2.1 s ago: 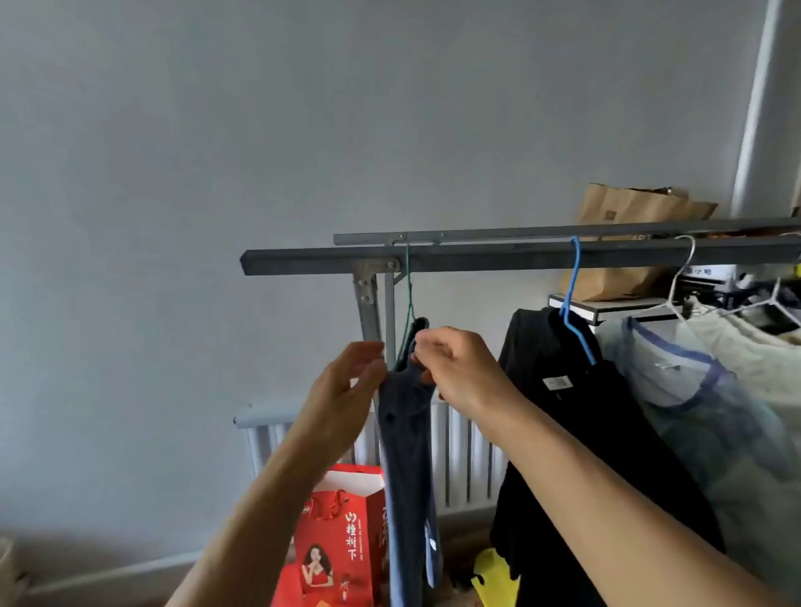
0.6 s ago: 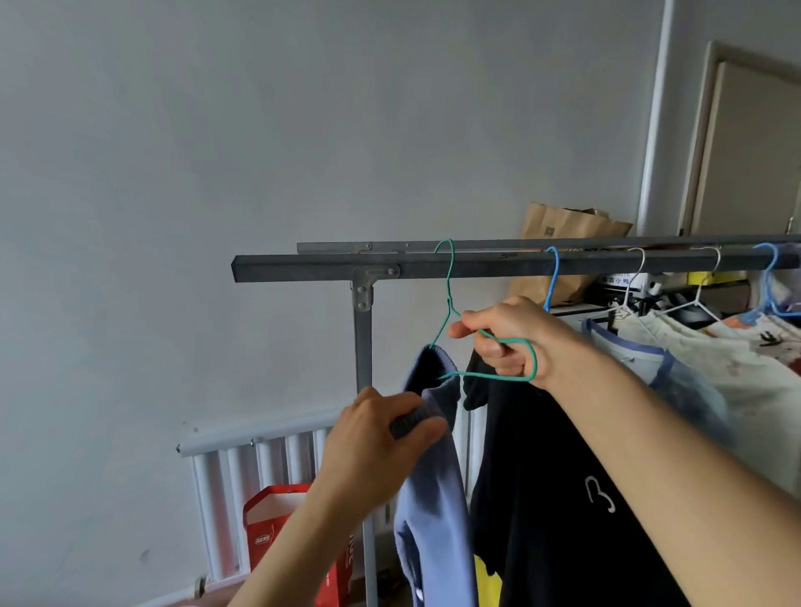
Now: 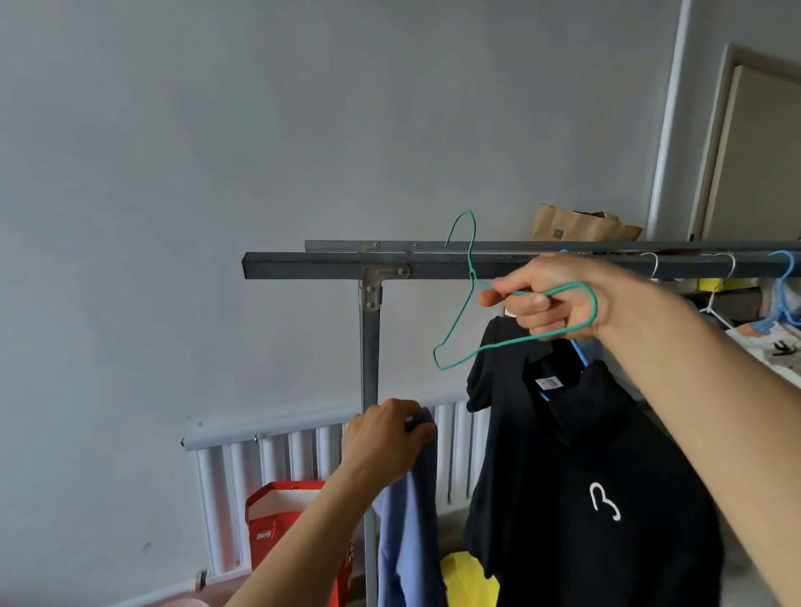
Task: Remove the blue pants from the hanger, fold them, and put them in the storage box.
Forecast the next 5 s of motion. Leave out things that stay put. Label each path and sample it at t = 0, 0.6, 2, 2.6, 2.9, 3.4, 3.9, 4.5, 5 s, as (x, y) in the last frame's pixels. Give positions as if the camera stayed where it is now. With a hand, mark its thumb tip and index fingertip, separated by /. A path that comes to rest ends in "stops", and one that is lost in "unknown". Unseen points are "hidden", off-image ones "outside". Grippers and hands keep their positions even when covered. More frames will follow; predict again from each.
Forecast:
blue pants: (408, 519) (371, 522) (735, 528) (779, 548) (745, 542) (670, 583) (732, 498) outside outside
green wire hanger: (494, 313) (451, 341) (614, 340) (614, 340) (614, 340) (614, 340) (614, 340) (614, 340) hidden
left hand: (433, 412)/(426, 420) (387, 425)/(370, 463) (662, 370)/(662, 376) (774, 384)/(691, 381) (708, 399)/(671, 421) (597, 409)/(634, 398) (709, 392)/(633, 363) outside outside
right hand: (493, 287)/(483, 305) (456, 334)/(440, 344) (799, 339)/outside outside (786, 355)/(792, 333) (665, 413)/(651, 397) (762, 306)/(748, 298) outside outside

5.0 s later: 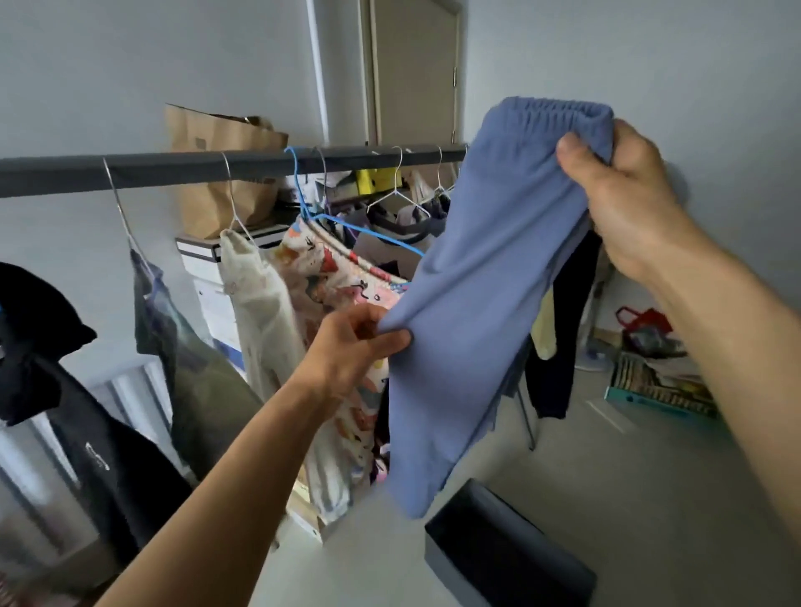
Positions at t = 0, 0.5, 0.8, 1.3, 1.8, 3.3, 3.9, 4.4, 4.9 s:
blue pants: (482, 294) (484, 325) (465, 363) (429, 408) (444, 406) (471, 397) (501, 399) (499, 401) (531, 393)
left hand: (405, 339)/(397, 336) (455, 358)/(470, 347) (420, 295)/(461, 301) (425, 287)/(448, 301) (421, 268)/(404, 253) (463, 272)/(442, 254) (473, 320)/(493, 326) (481, 330)/(466, 306) (509, 347)/(498, 340)
right hand: (561, 128)/(558, 129) (557, 135)/(536, 136) (562, 187)/(506, 214) (481, 319)/(506, 266) (486, 326)/(481, 275) (519, 270)/(525, 282) (528, 305)/(564, 321) (532, 348)/(570, 305) (553, 363)/(560, 347)

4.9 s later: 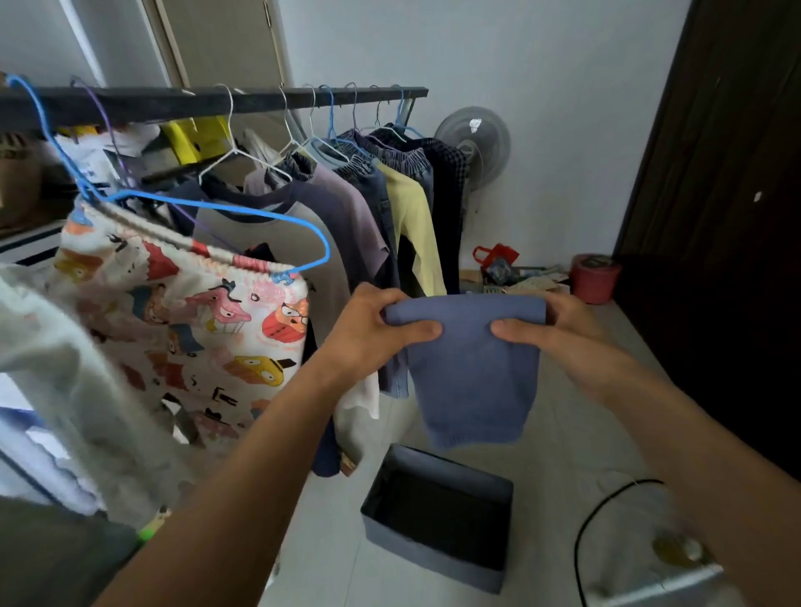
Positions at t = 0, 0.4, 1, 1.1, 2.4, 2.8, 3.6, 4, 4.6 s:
blue pants: (472, 367) (502, 277) (459, 356) (456, 386) (492, 540) (491, 550) (433, 529) (440, 530) (440, 530)
gray fabric storage box: (438, 516) (438, 516) (438, 516) (438, 516) (454, 530) (485, 542) stops
left hand: (436, 321)/(420, 316) (482, 330)/(476, 317) (439, 365)/(431, 377) (431, 391)/(431, 403) (469, 558)/(469, 549) (472, 555)/(472, 552) (426, 546)/(412, 538) (433, 527)/(428, 519) (433, 478)/(434, 474)
right hand: (490, 328)/(489, 308) (497, 275)/(505, 270) (459, 377)/(458, 376) (459, 397)/(455, 401) (507, 546)/(513, 541) (507, 555)/(507, 549) (438, 544)/(444, 540) (446, 524)/(445, 520) (461, 473)/(454, 474)

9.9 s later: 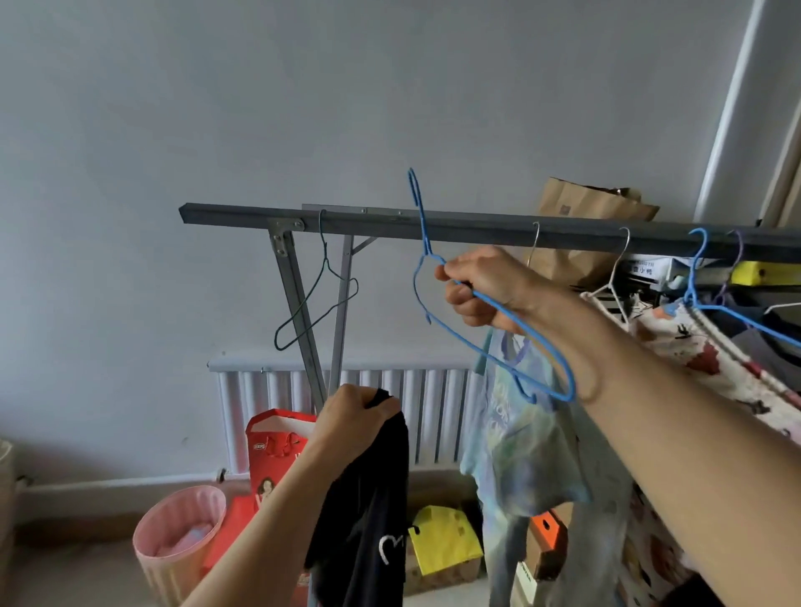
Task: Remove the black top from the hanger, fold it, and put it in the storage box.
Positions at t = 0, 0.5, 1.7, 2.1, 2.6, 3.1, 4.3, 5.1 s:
black top: (365, 507) (350, 484) (636, 526) (727, 541) outside outside (714, 567) (732, 541)
blue hanger: (482, 319) (403, 337) (455, 341) stops
left hand: (395, 401)/(387, 423) (344, 372)/(352, 385) (542, 494)/(531, 500) (605, 381)/(614, 391) (634, 403)/(653, 428) (681, 448)/(677, 427) (703, 389)/(725, 418) outside/(762, 379)
right hand: (450, 270)/(443, 276) (398, 301)/(383, 305) (704, 323)/(696, 342) outside outside outside (722, 377)/(710, 399) (755, 381)/(742, 369)

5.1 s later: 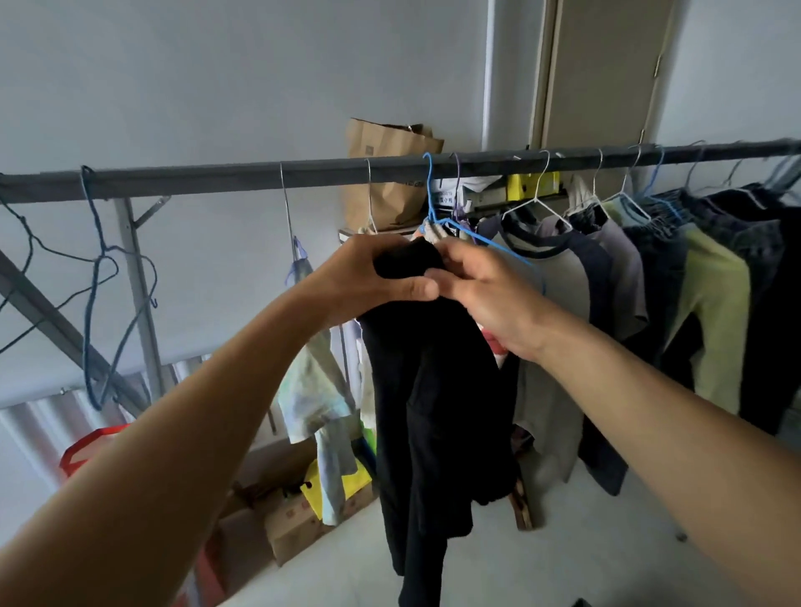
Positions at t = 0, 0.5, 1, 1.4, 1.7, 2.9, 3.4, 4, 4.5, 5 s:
black top: (432, 400) (419, 410) (411, 371) (455, 338) (464, 334) (454, 415) (421, 446) (444, 455) (431, 448) (430, 434)
left hand: (439, 291)/(431, 271) (486, 254)/(450, 256) (427, 200)/(384, 206) (392, 129)/(384, 176) (445, 64)/(456, 147) (333, 271)/(430, 314) (398, 332)/(381, 251) (395, 320)/(407, 290) (365, 322)/(387, 304) (381, 321)/(385, 326)
right hand: (421, 273)/(410, 266) (441, 298)/(440, 277) (464, 383)/(460, 372) (570, 272)/(559, 259) (539, 295)/(554, 288) (467, 239)/(432, 258) (472, 334)/(473, 279) (489, 304)/(463, 294) (487, 335)/(452, 298) (480, 324)/(488, 304)

